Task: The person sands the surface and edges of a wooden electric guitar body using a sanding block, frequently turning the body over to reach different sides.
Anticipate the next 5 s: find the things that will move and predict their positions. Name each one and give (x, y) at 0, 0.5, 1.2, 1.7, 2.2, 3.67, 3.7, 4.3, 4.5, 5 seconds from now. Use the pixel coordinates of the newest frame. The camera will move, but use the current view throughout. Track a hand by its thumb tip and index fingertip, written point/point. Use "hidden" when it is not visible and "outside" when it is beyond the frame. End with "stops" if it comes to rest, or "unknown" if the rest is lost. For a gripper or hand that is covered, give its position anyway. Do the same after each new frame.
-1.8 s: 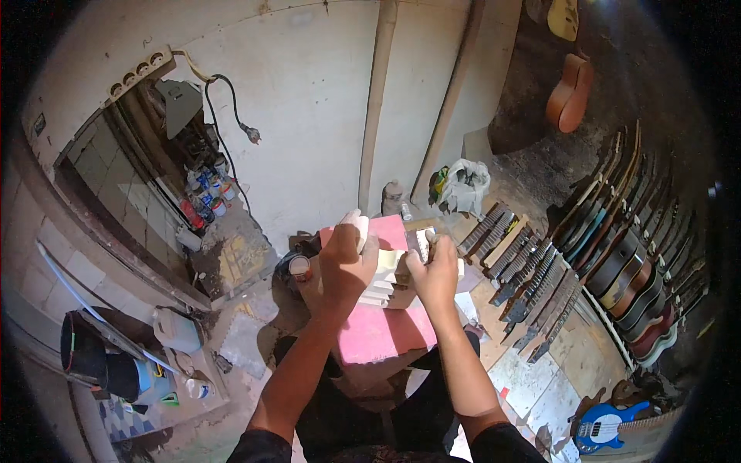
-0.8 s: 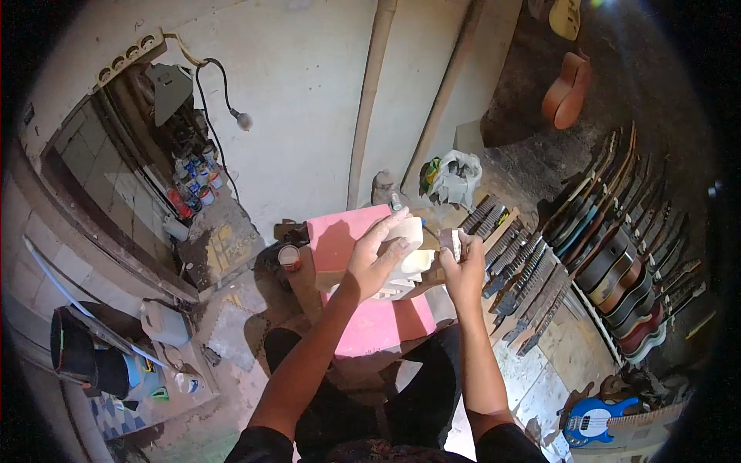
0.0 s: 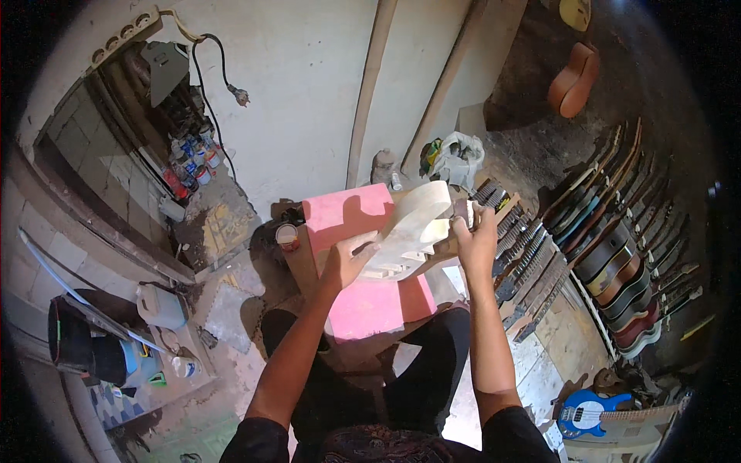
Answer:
unfinished wooden electric guitar body: (408, 235) (416, 235) (416, 237) (412, 236) (411, 239) (366, 251) (364, 253) (375, 260) (375, 260) (368, 262)
small sanding block: (469, 214) (476, 217) (477, 214) (472, 212) (471, 206) (427, 264) (423, 270) (415, 291) (407, 300) (419, 281)
piece of sandpaper: (460, 211) (468, 213) (471, 212) (465, 209) (465, 203) (418, 260) (414, 265) (405, 284) (394, 292) (407, 275)
left hand: (377, 247)/(372, 235) (407, 225)/(404, 212) (372, 253)/(370, 239) (374, 252)/(369, 241) (366, 262)/(366, 246) (339, 194)/(343, 198) (328, 198)/(334, 203) (356, 261)/(366, 267) (360, 268)/(365, 272) (354, 262)/(363, 262)
right hand: (461, 218)/(474, 209) (466, 222)/(479, 210) (468, 220)/(482, 211) (462, 216)/(476, 207) (461, 212)/(475, 202) (419, 268)/(432, 256) (411, 277)/(424, 264) (400, 296)/(412, 284) (398, 304)/(413, 289) (406, 285)/(413, 270)

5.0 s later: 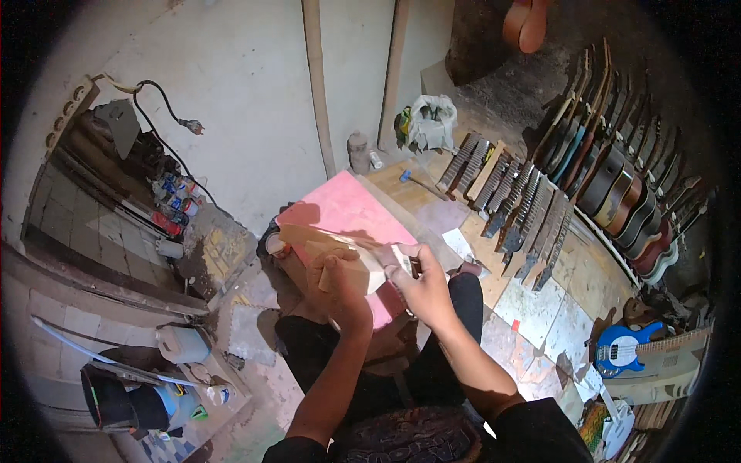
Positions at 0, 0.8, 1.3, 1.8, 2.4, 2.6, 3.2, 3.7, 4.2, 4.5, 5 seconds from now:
unfinished wooden electric guitar body: (342, 255) (326, 258) (337, 254) (337, 254) (328, 243) (328, 229) (349, 217) (346, 216) (341, 223) (341, 221) (337, 226)
small sanding block: (402, 260) (373, 248) (397, 260) (421, 260) (418, 264) (416, 258) (429, 254) (431, 252) (432, 254) (432, 252) (428, 258)
piece of sandpaper: (388, 257) (360, 251) (387, 257) (412, 256) (409, 260) (408, 255) (421, 251) (424, 247) (425, 251) (424, 248) (420, 253)
left hand: (326, 259)/(338, 256) (321, 252)/(329, 253) (324, 239)/(312, 245) (284, 227)/(277, 233) (247, 212)/(238, 214) (283, 192)/(251, 192) (343, 198)/(292, 188) (346, 204)/(301, 192) (276, 178)/(266, 177) (316, 185)/(269, 172) (277, 175)/(262, 176)
right hand: (389, 268)/(394, 250) (372, 260)/(382, 241) (390, 269)/(401, 254) (418, 267)/(428, 253) (416, 273)/(427, 255) (409, 270)/(424, 252) (422, 265)/(436, 252) (423, 261)/(437, 248) (426, 265)/(438, 252) (425, 261)/(437, 247) (421, 267)/(435, 253)

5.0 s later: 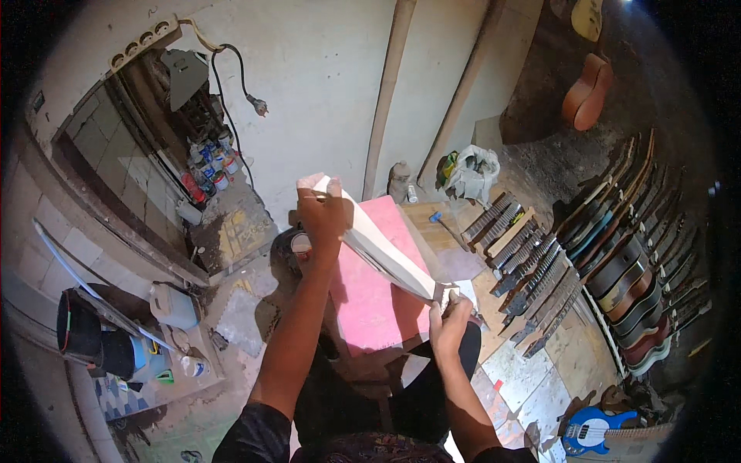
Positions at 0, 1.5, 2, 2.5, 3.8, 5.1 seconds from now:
unfinished wooden electric guitar body: (374, 245) (379, 253) (397, 256) (391, 260) (404, 268) (398, 273)
small sanding block: (446, 299) (400, 342) (410, 313) hidden (422, 328) (422, 328)
piece of sandpaper: (439, 293) (391, 332) (402, 306) (402, 304) (426, 255) (419, 265)
left hand: (335, 181)/(319, 176) (379, 275)/(367, 267) (389, 256)/(376, 232) (383, 263)/(369, 241) (405, 273)/(392, 248) (389, 285)/(375, 259)
right hand: (436, 305)/(452, 296) (392, 341)/(401, 331) (402, 318)/(415, 308) (402, 292)/(402, 256) (415, 254)/(432, 248) (404, 269)/(423, 258)

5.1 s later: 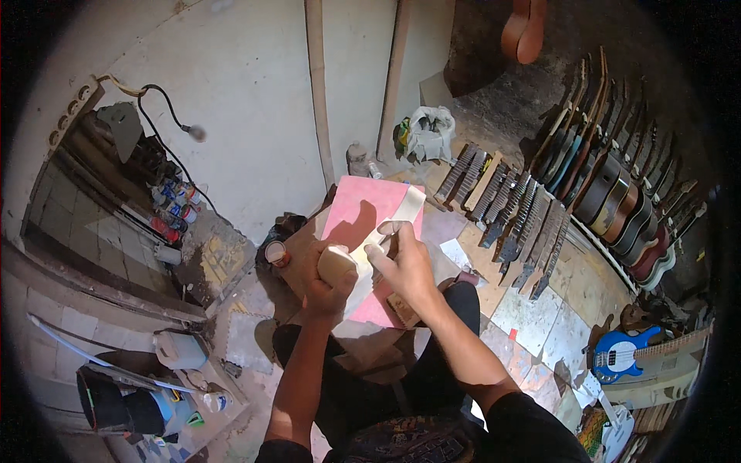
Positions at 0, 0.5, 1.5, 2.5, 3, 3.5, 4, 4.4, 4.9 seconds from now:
unfinished wooden electric guitar body: (364, 257) (360, 261) (361, 258) (360, 261) (350, 265) (354, 268) (349, 265) (352, 260) (354, 259)
piece of sandpaper: (386, 242) (394, 256) (392, 260) (389, 268) (382, 268) (380, 292) (379, 294) (398, 275) (385, 281)
left hand: (357, 272)/(337, 249) (333, 284)/(325, 266) (338, 282)/(327, 260) (330, 300)/(318, 273) (315, 276)/(281, 252) (360, 257)/(341, 235) (355, 256)/(340, 237) (363, 262)/(344, 232) (366, 266)/(345, 243)
right hand: (371, 251)/(388, 234) (400, 260)/(391, 226) (392, 265)/(388, 233) (398, 273)/(386, 244) (377, 268)/(381, 251) (381, 297)/(387, 294) (379, 301)/(381, 298) (411, 263)/(403, 264) (385, 291)/(380, 249)

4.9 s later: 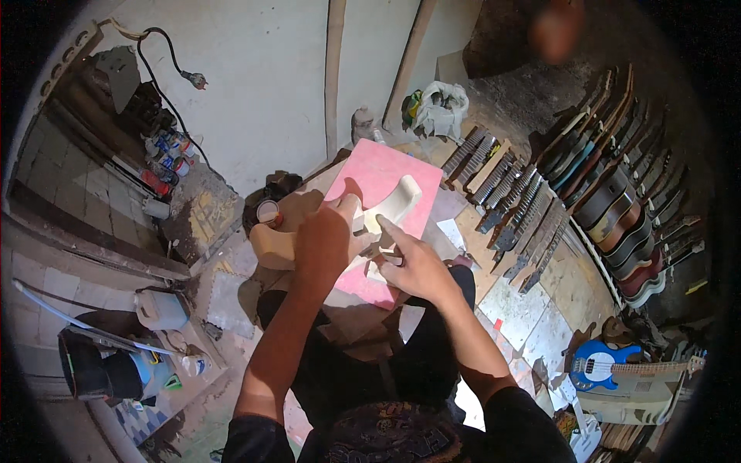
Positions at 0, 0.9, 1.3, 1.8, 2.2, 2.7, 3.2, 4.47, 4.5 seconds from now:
piece of sandpaper: (387, 257) (407, 248) (386, 238) (383, 242) (386, 238) (384, 245) (382, 236) stops
left hand: (368, 238)/(348, 210) (373, 238)/(355, 213) (365, 239)/(352, 212) (358, 233)/(347, 213) (363, 234)/(344, 220) (358, 237)/(343, 220) (362, 238)/(345, 220) (350, 234)/(339, 226) (354, 235)/(339, 226)
right hand: (387, 268)/(386, 221) (400, 256)/(396, 241) (385, 263)/(380, 229) (382, 259)/(377, 231) (383, 266)/(380, 230) (383, 271)/(376, 234) (380, 263)/(378, 228) (381, 258)/(380, 229) (381, 254)/(381, 226)

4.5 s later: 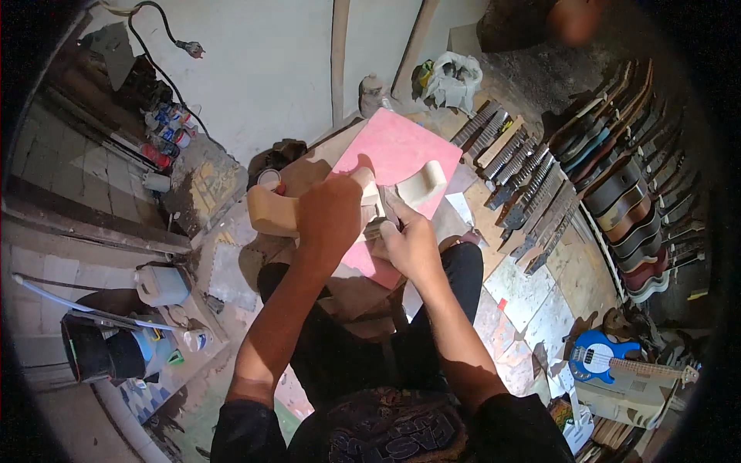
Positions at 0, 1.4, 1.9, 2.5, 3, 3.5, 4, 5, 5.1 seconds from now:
piece of sandpaper: (389, 206) (383, 209) (389, 211) (385, 208) (389, 214) (384, 221) (382, 212) (384, 273) (382, 266)
right hand: (388, 231)/(388, 200) (378, 239)/(386, 197) (384, 240)/(385, 197) (382, 229)/(383, 191) (385, 234)/(388, 195) (380, 240)/(383, 202) (381, 239)/(381, 202) (395, 298)/(396, 231) (397, 290)/(396, 219)

